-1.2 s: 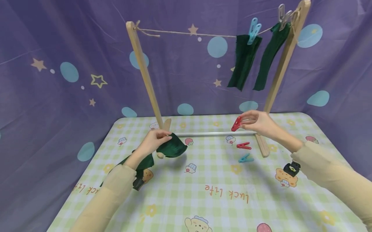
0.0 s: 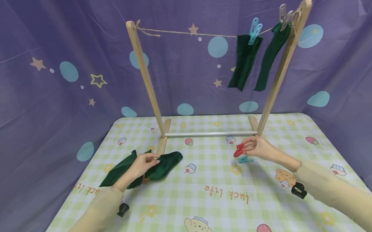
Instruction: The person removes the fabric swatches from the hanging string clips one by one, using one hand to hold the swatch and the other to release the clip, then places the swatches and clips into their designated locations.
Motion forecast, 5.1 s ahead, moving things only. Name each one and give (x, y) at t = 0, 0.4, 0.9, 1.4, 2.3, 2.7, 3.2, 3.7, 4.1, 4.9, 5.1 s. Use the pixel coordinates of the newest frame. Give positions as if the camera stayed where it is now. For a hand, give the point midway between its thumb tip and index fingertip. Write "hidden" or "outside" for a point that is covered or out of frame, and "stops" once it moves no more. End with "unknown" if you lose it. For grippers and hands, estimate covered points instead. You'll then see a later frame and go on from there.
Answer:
green fabric swatch: (164, 165) (164, 168) (163, 173) (161, 176) (159, 179) stops
red clothespin: (239, 151) (242, 156) (246, 162) (247, 166) (250, 169) stops
left hand: (155, 159) (154, 166) (152, 173) (149, 177) (146, 180) (145, 180) (145, 166) (161, 151) (173, 136) (195, 108) (199, 103)
right hand: (239, 149) (242, 154) (246, 160) (247, 163) (251, 167) (252, 167) (253, 158) (255, 138) (255, 119) (262, 80) (263, 70)

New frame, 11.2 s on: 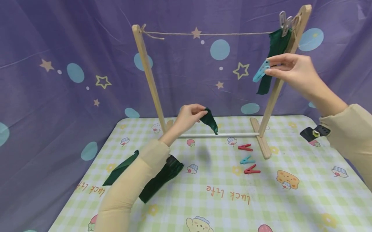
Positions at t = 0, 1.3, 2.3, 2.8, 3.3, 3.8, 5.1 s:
green fabric swatch: (209, 121) (198, 144) (192, 158) (189, 162) (188, 165) (186, 168) (185, 170)
light blue clothespin: (261, 71) (253, 121) (250, 148) (252, 156) (253, 166) (253, 173) (255, 179)
left hand: (203, 111) (192, 136) (185, 151) (181, 160) (176, 167) (174, 172) (171, 180)
right hand: (262, 68) (252, 119) (251, 146) (252, 154) (253, 163) (254, 171) (256, 177)

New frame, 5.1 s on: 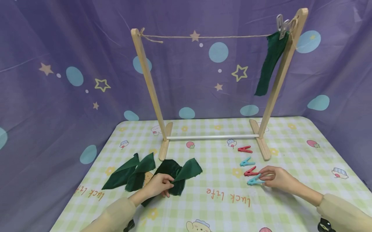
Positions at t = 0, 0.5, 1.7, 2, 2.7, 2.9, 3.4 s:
left hand: (171, 183) (171, 181) (195, 138) (204, 126) (228, 102) (232, 97) (243, 89)
right hand: (256, 179) (259, 175) (268, 126) (272, 109) (284, 58) (287, 46) (292, 23)

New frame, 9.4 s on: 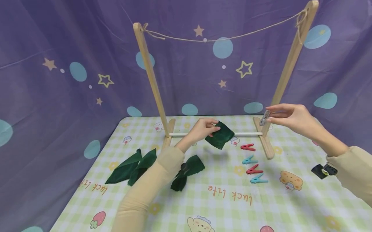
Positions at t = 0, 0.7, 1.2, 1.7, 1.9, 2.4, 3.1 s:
green fabric swatch: (220, 136) (216, 150) (211, 163) (210, 170) (209, 172) (207, 174) hidden
gray clothespin: (265, 117) (259, 145) (258, 163) (259, 175) (258, 180) (259, 185) hidden
left hand: (216, 125) (210, 143) (205, 158) (201, 173) (199, 176) (193, 182) unknown
right hand: (263, 115) (257, 143) (258, 160) (259, 172) (259, 177) (261, 182) unknown

